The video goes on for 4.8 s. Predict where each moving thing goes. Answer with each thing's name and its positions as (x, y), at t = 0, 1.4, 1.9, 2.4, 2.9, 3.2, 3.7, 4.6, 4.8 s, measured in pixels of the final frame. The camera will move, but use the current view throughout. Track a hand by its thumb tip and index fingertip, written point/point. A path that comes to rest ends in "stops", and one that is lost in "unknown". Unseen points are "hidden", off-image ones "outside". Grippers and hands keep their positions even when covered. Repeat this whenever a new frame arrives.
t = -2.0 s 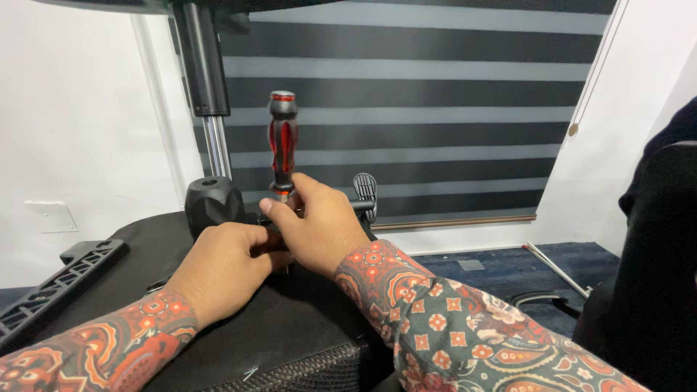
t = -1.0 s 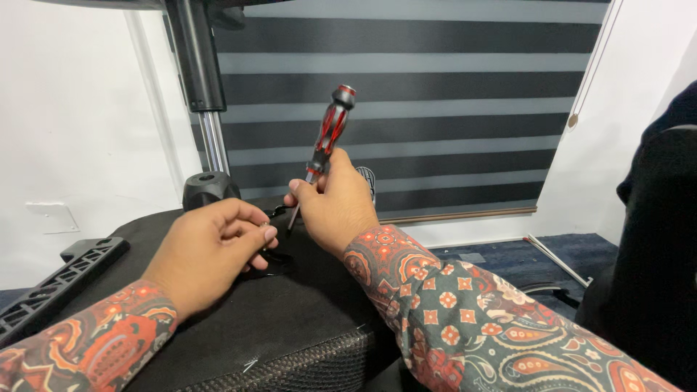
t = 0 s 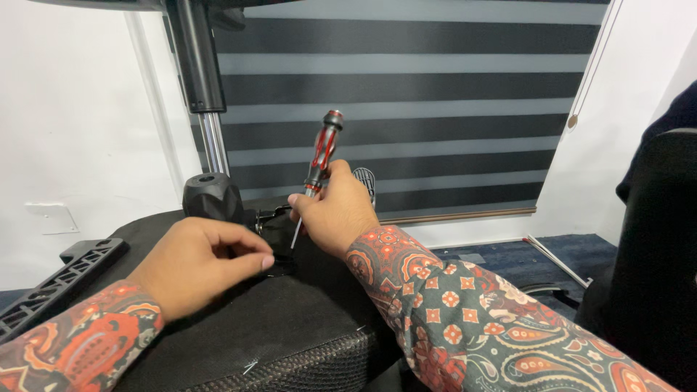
red and black screwdriver: (315, 179) (229, 174) (192, 200) (186, 200) (177, 171) (161, 167) (186, 174) stops
left hand: (273, 259)/(268, 259) (191, 269)/(190, 267) (179, 261)/(189, 258) (179, 268)/(191, 259) (193, 273)/(191, 275) (201, 259)/(201, 264) (206, 259)/(205, 263) (190, 252)/(197, 258) (199, 249)/(202, 257)
right hand: (296, 198)/(316, 178) (198, 192)/(231, 173) (184, 225)/(209, 199) (177, 225)/(209, 199) (155, 172)/(196, 97) (145, 179)/(159, 112) (168, 179)/(187, 113) (161, 183)/(180, 112) (162, 179)/(178, 105)

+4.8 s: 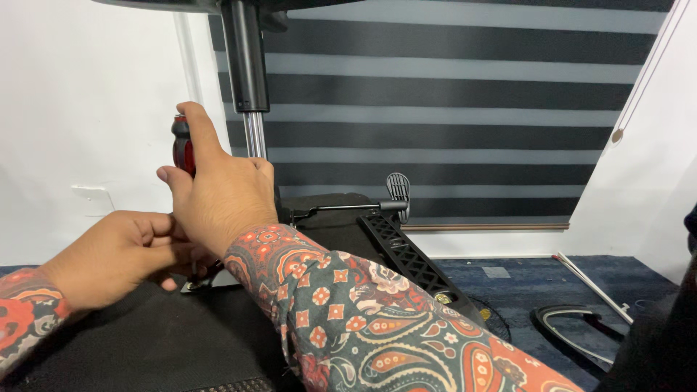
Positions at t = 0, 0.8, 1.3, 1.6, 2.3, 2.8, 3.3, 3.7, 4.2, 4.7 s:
red and black screwdriver: (187, 166) (188, 167) (196, 171) (196, 173) (193, 170) (198, 169) (189, 166) (194, 201) (185, 128) (196, 242)
left hand: (201, 245)/(204, 253) (200, 244)/(201, 252) (200, 247)/(212, 255) (199, 253)/(201, 264) (192, 242)/(206, 247) (198, 240)/(207, 247) (192, 245)/(203, 233) (199, 241)/(214, 249) (195, 231)/(206, 243) (200, 241)/(214, 243)
right hand: (160, 173)/(181, 100) (167, 175)/(188, 103) (169, 177)/(204, 113) (172, 179)/(196, 111) (171, 177)/(194, 105) (163, 164)/(192, 105) (170, 171)/(188, 109) (161, 137)/(198, 121) (162, 126)/(179, 107) (181, 115)/(161, 118)

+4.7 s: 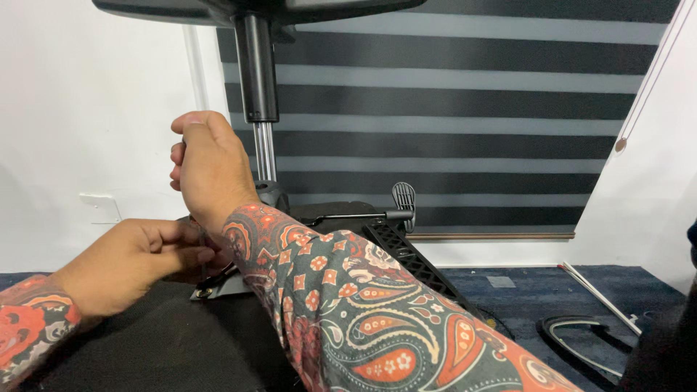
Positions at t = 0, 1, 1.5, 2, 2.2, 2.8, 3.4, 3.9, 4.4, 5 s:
red and black screwdriver: (204, 248) (210, 133) (200, 251) (197, 209) (197, 193) (194, 145) (199, 207) (203, 258) (186, 154) (201, 271)
left hand: (207, 247)/(221, 250) (207, 258)/(219, 253) (210, 260)/(215, 264) (203, 256)/(218, 252) (202, 260)/(215, 257) (188, 266)/(187, 261) (205, 248)/(216, 253) (196, 229)/(215, 241) (203, 243)/(216, 249) (204, 249)/(218, 250)
right hand: (191, 125)/(172, 128) (200, 114)/(202, 125) (194, 121)/(173, 142) (209, 126)/(190, 128) (195, 120)/(178, 127) (186, 127)/(170, 140) (170, 110)/(152, 147) (197, 109)/(180, 137) (203, 115)/(169, 142) (175, 119)/(161, 149)

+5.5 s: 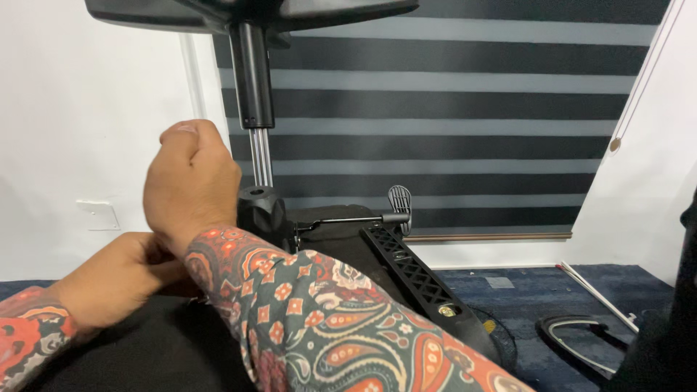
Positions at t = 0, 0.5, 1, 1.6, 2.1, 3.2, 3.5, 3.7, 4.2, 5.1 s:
red and black screwdriver: (200, 278) (200, 276) (201, 274) (193, 179) (190, 181) (343, 234) (338, 245) (335, 246) (334, 269) (337, 267)
brass screw: hidden hidden hidden hidden hidden (274, 297) (274, 297) (279, 293) (279, 296) (284, 266)
left hand: (196, 262)/(197, 268) (192, 267)/(191, 272) (188, 245)/(202, 251) (201, 255)/(217, 258) (201, 254)/(205, 259) (210, 287)/(209, 282) (249, 293)/(256, 283) (272, 299)/(275, 295) (272, 297)/(270, 297) (274, 276)/(274, 265)
right hand: (179, 122)/(173, 140) (183, 118)/(176, 149) (183, 123)/(168, 156) (190, 129)/(176, 165) (164, 182)/(196, 130) (311, 199)/(326, 215) (315, 215)/(325, 226) (315, 215)/(329, 216) (287, 244)/(292, 255) (287, 250)/(298, 246)

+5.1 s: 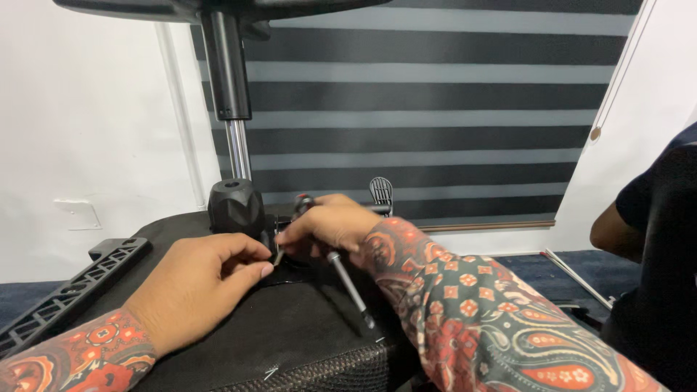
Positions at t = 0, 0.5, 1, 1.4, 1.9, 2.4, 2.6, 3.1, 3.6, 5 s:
red and black screwdriver: (331, 256) (345, 259) (341, 260) (332, 196) (312, 167) (311, 165) (306, 167) (296, 171) (315, 174) (290, 175)
brass screw: (278, 258) (303, 266) (303, 266) (299, 266) (304, 268) (303, 268) (303, 267) stops
left hand: (270, 268)/(268, 257) (276, 289)/(289, 270) (285, 288)/(296, 266) (290, 290)/(296, 248) (301, 285)/(312, 256) (303, 285)/(310, 258) (305, 286)/(311, 257) (299, 280)/(307, 254) (295, 277)/(303, 245) (299, 243)/(300, 256)
right hand: (281, 242)/(291, 237) (301, 254)/(312, 243) (298, 256)/(311, 244) (322, 136)/(341, 142) (290, 116)/(321, 105) (289, 118)/(319, 106) (287, 126)/(298, 115) (279, 173)/(281, 171) (294, 203)/(299, 193) (285, 219)/(293, 202)

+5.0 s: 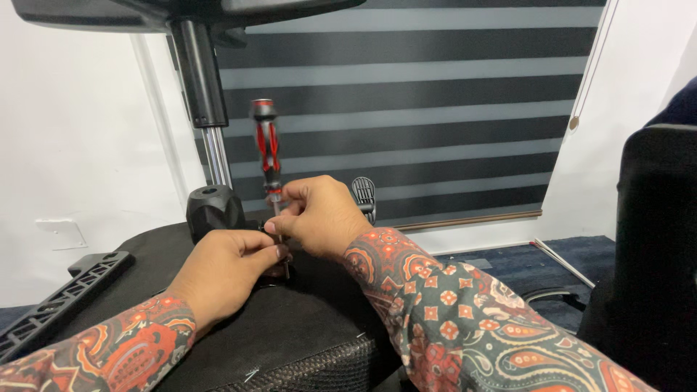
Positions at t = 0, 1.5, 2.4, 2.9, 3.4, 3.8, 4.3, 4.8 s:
red and black screwdriver: (273, 181) (289, 181) (281, 182) (281, 182) (276, 181) (283, 181) (286, 185) (270, 182)
right hand: (271, 225)/(279, 207) (270, 212)/(278, 201) (277, 206)/(276, 180) (271, 215)/(273, 187) (270, 214)/(276, 181) (278, 209)/(276, 187) (263, 220)/(277, 202) (272, 216)/(269, 183)

